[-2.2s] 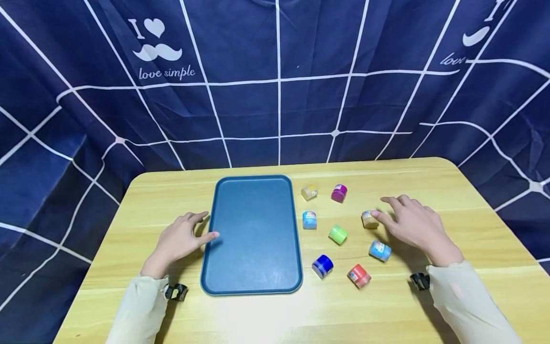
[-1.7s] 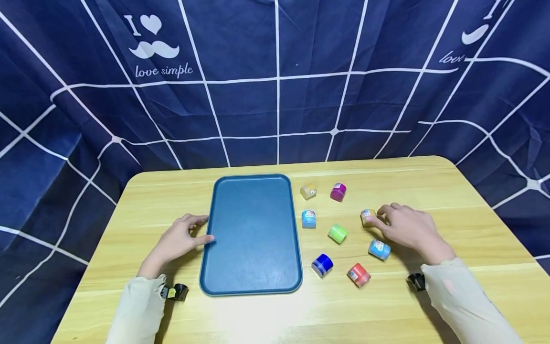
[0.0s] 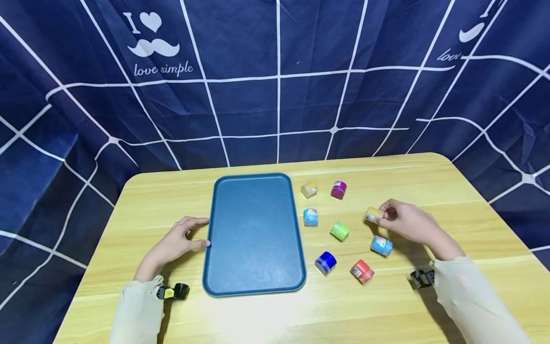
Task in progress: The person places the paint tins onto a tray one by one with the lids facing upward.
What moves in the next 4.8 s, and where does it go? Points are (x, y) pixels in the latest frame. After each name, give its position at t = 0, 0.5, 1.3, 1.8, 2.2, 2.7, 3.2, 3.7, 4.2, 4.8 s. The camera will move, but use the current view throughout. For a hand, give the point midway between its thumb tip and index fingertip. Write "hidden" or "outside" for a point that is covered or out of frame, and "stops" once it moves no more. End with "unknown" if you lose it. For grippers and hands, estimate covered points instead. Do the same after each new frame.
ochre yellow paint tin: (373, 216) (368, 209) (321, 223) (304, 238) (294, 254) (290, 262) stops
right hand: (387, 218) (383, 212) (333, 225) (314, 241) (301, 257) (297, 265) (301, 266) (301, 266) (310, 255) (353, 236)

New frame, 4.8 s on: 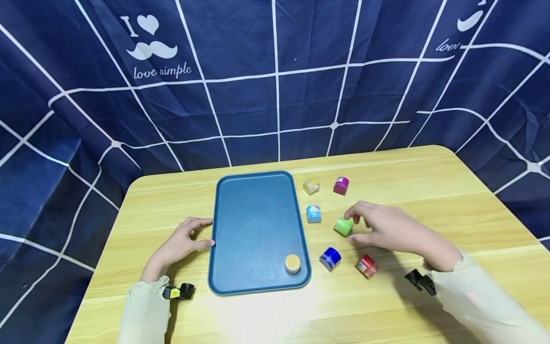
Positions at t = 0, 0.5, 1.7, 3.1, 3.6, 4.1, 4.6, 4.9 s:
light blue paint tin: (384, 240) (384, 240) (388, 241) (390, 240) (385, 236) (376, 231) (356, 229) (343, 230)
right hand: (356, 231) (385, 229) (400, 248) (400, 248) (399, 241) (389, 235) (369, 234) (357, 233)

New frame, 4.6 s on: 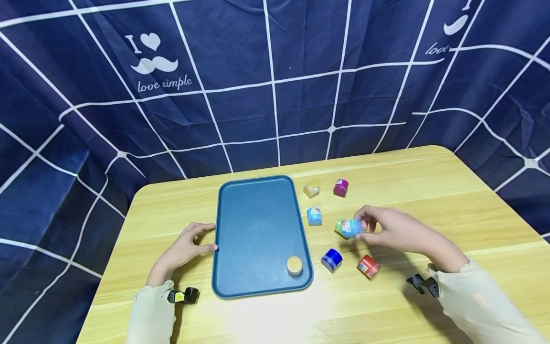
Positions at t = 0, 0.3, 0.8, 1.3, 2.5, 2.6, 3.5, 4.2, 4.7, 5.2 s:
light blue paint tin: (352, 227) (340, 228) (321, 232) (299, 238) (272, 260) (271, 261) (268, 268) stops
right hand: (368, 233) (356, 233) (336, 236) (311, 241) (281, 262) (281, 264) (277, 269) (278, 270) (280, 264) (300, 249)

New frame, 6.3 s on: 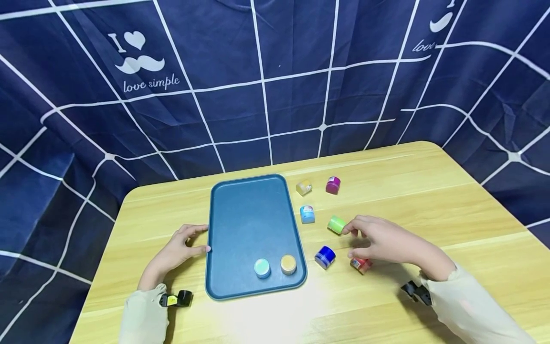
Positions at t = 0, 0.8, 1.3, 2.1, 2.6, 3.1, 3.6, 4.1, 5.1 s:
red paint tin: (361, 264) (362, 262) (362, 263) (362, 261) (362, 256) (356, 246) (346, 240) (331, 235) (295, 226)
right hand: (355, 246) (370, 261) (372, 266) (370, 267) (370, 262) (365, 251) (356, 244) (342, 239) (307, 229)

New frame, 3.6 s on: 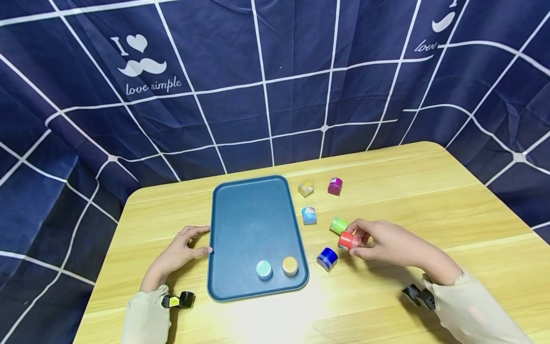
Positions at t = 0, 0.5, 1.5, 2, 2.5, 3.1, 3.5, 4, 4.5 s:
red paint tin: (348, 242) (333, 236) (297, 227) (290, 231) (289, 234) (290, 239) stops
right hand: (358, 245) (344, 240) (309, 230) (300, 234) (299, 235) (299, 239) (301, 240) (298, 238) (300, 231)

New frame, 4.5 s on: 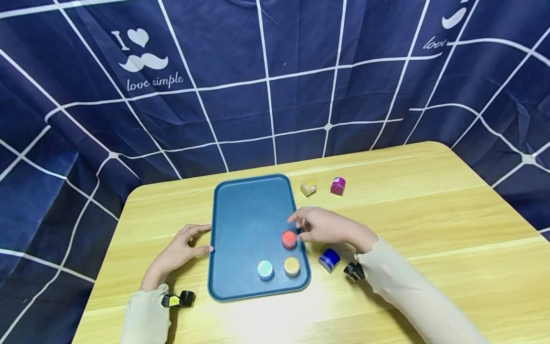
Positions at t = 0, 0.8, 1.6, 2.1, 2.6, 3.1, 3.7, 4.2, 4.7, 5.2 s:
lime green paint tin: (342, 225) (342, 225) (340, 226) (341, 226) (341, 226) (337, 222) (324, 219) (308, 217) (294, 220) (280, 226)
right hand: (302, 232) (343, 217) (347, 223) (347, 226) (347, 226) (344, 223) (332, 219) (318, 218) (304, 220) (290, 227)

